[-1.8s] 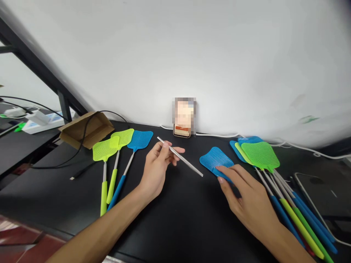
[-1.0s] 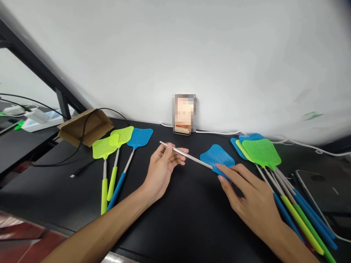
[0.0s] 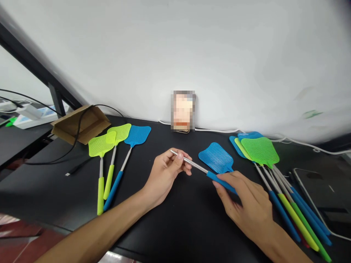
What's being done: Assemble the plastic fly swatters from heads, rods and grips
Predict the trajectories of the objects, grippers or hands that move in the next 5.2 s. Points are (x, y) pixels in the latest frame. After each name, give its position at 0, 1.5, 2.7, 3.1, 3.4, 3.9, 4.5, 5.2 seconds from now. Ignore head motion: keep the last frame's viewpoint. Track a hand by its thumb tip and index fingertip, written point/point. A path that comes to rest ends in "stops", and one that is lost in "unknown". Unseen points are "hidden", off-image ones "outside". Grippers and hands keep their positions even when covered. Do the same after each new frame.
metal telescopic rod: (190, 161) (213, 183) (233, 182) (198, 186) (186, 170) (194, 177) (196, 179) (190, 186)
blue plastic grip: (223, 183) (171, 214) (167, 215) (165, 217) (165, 205) (165, 209) (166, 209) (161, 217)
blue mesh swatter head: (216, 158) (216, 158) (216, 158) (216, 158) (215, 158) (238, 147) (228, 145) (221, 154)
left hand: (186, 152)/(189, 158) (212, 183)/(205, 201) (216, 195)/(204, 211) (206, 176)/(201, 195) (191, 159)/(194, 169) (200, 168)/(206, 171) (204, 175)/(209, 176) (203, 175)/(206, 189)
right hand: (218, 183)/(217, 180) (238, 167)/(231, 171) (288, 158)/(283, 164) (213, 176)/(205, 174) (217, 159)/(231, 149) (236, 149)/(240, 163) (222, 158)/(222, 169) (212, 167)/(213, 183)

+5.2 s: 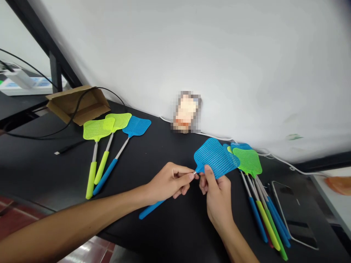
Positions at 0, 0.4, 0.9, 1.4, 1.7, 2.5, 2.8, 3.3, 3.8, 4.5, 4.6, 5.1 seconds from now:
metal telescopic rod: (182, 183) (183, 169) (209, 186) (256, 185) (253, 183) stops
blue plastic grip: (153, 207) (163, 196) (220, 225) (273, 214) (271, 213) (265, 208) stops
blue mesh swatter head: (215, 158) (206, 131) (193, 140) (239, 155) stops
metal telescopic rod: (122, 148) (122, 148) (122, 148) (122, 148) (122, 148) (161, 172) (191, 174) (182, 180) (181, 178) (182, 158) (180, 156) (167, 163)
blue plastic grip: (106, 176) (106, 176) (106, 176) (106, 176) (106, 176) (147, 228) (178, 224) (151, 205) (151, 206) (191, 187) (193, 188) (209, 171)
blue mesh swatter head: (137, 126) (137, 126) (137, 126) (137, 126) (137, 126) (170, 137) (203, 145) (211, 153) (207, 149) (166, 120) (160, 116) (176, 110)
left hand: (198, 174)/(197, 187) (191, 162)/(192, 162) (202, 184)/(203, 187) (199, 185)/(200, 193) (155, 154)/(156, 153) (160, 176)/(156, 188) (191, 181)/(188, 188) (194, 166)/(192, 179) (191, 162)/(188, 175) (187, 156)/(187, 160) (182, 148)/(180, 151) (173, 140)/(177, 138)
right hand: (205, 168)/(203, 183) (188, 177)/(180, 181) (217, 217)/(215, 208) (270, 209)/(270, 205) (249, 190)/(250, 184) (199, 172)/(193, 170) (197, 162)/(190, 165) (197, 165)/(194, 169) (200, 166)/(192, 170) (190, 176)/(185, 189) (191, 177)/(185, 188) (202, 168)/(202, 163)

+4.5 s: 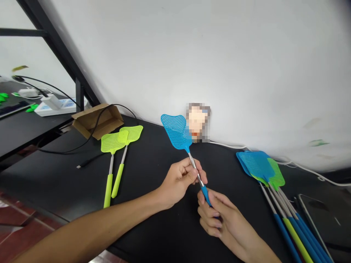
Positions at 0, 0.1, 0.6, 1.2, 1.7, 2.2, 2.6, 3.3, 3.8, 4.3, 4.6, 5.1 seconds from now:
metal telescopic rod: (196, 169) (193, 168) (181, 175) (188, 195) (186, 198) (185, 205) (186, 201) (190, 222) (175, 184) (178, 193) (186, 199) (186, 192)
blue plastic grip: (210, 202) (212, 203) (225, 183) (223, 204) (223, 204) (223, 204) (223, 204) (223, 204) (223, 204) (218, 210) (218, 209) (218, 200)
blue mesh swatter head: (177, 131) (172, 127) (187, 121) (232, 168) (230, 172) (239, 178) (237, 178) (313, 168) (219, 178) stops
left hand: (202, 169)/(201, 172) (196, 160)/(194, 163) (186, 151)/(190, 149) (208, 185)/(199, 199) (205, 188)/(199, 201) (213, 194)/(208, 209) (210, 191)/(206, 204) (218, 207)/(213, 222) (192, 169)/(189, 172) (193, 173)/(192, 167) (196, 178)/(185, 178) (193, 180)/(188, 185)
right hand: (206, 190)/(201, 203) (207, 190)/(201, 202) (217, 180)/(216, 174) (228, 185)/(223, 181) (231, 183)/(226, 184) (227, 182)/(228, 191) (227, 191)/(224, 181) (287, 171)/(282, 177) (233, 173)/(239, 165) (209, 195)/(219, 206) (209, 193)/(225, 207) (210, 193)/(214, 200)

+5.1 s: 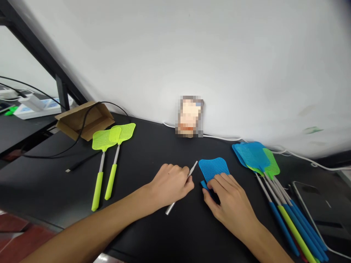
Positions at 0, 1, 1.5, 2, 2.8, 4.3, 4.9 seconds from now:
metal telescopic rod: (182, 188) (183, 155) (185, 156) (185, 157) (186, 157) (192, 169) (198, 201)
blue plastic grip: (213, 196) (228, 189) (229, 194) (225, 189) (223, 189) (211, 207) (160, 221)
left hand: (189, 176)/(184, 181) (180, 146)/(180, 152) (182, 147)/(180, 155) (182, 147)/(181, 155) (182, 148)/(182, 155) (198, 165)/(198, 176) (212, 189)/(205, 211)
right hand: (206, 187)/(211, 194) (217, 183)/(214, 178) (220, 186)/(212, 175) (219, 186)/(211, 174) (221, 182)/(215, 174) (207, 195)/(201, 203) (218, 187)/(212, 189)

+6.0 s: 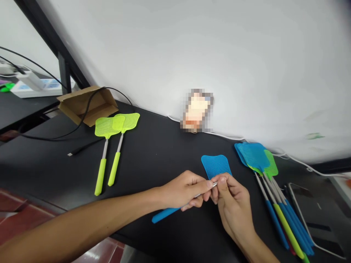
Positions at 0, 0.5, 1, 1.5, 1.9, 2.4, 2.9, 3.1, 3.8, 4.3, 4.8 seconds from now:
metal telescopic rod: (201, 193) (235, 185) (227, 186) (197, 194) (231, 183) (198, 189) (198, 169) (198, 170) (204, 180) (201, 183) (198, 184)
blue plastic grip: (167, 213) (167, 208) (163, 210) (164, 214) (167, 208) (168, 209) (175, 200) (175, 200) (171, 205) (169, 205) (167, 206)
blue mesh swatter head: (217, 168) (217, 168) (217, 168) (217, 168) (217, 168) (217, 168) (214, 171) (216, 175) (235, 154) (243, 155) (239, 155)
left hand: (215, 182)/(204, 200) (220, 189)/(203, 205) (221, 193)/(204, 207) (215, 182)/(203, 199) (220, 191)/(203, 204) (213, 176)/(206, 195) (205, 165)/(208, 171) (207, 166)/(210, 166) (213, 179)/(216, 181) stops
right hand: (217, 179)/(210, 185) (274, 165)/(274, 175) unknown

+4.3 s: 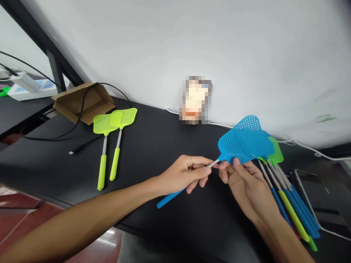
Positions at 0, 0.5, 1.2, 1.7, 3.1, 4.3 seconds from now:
metal telescopic rod: (202, 173) (199, 175) (197, 175) (196, 174) (187, 176) (276, 175)
blue plastic grip: (171, 197) (168, 198) (166, 196) (164, 192) hidden (289, 202)
blue mesh swatter head: (245, 141) (240, 143) (240, 143) (246, 147) (230, 164) (256, 143)
left hand: (213, 169)/(221, 172) (212, 168)/(220, 171) (212, 169)/(219, 171) (211, 166)/(217, 170) (193, 177)/(201, 170) (117, 156)/(115, 154)
right hand: (234, 159)/(227, 163) (232, 160)/(226, 166) (233, 159)/(228, 169) (231, 165)/(224, 176) (216, 166)/(214, 180) (284, 196)/(277, 190)

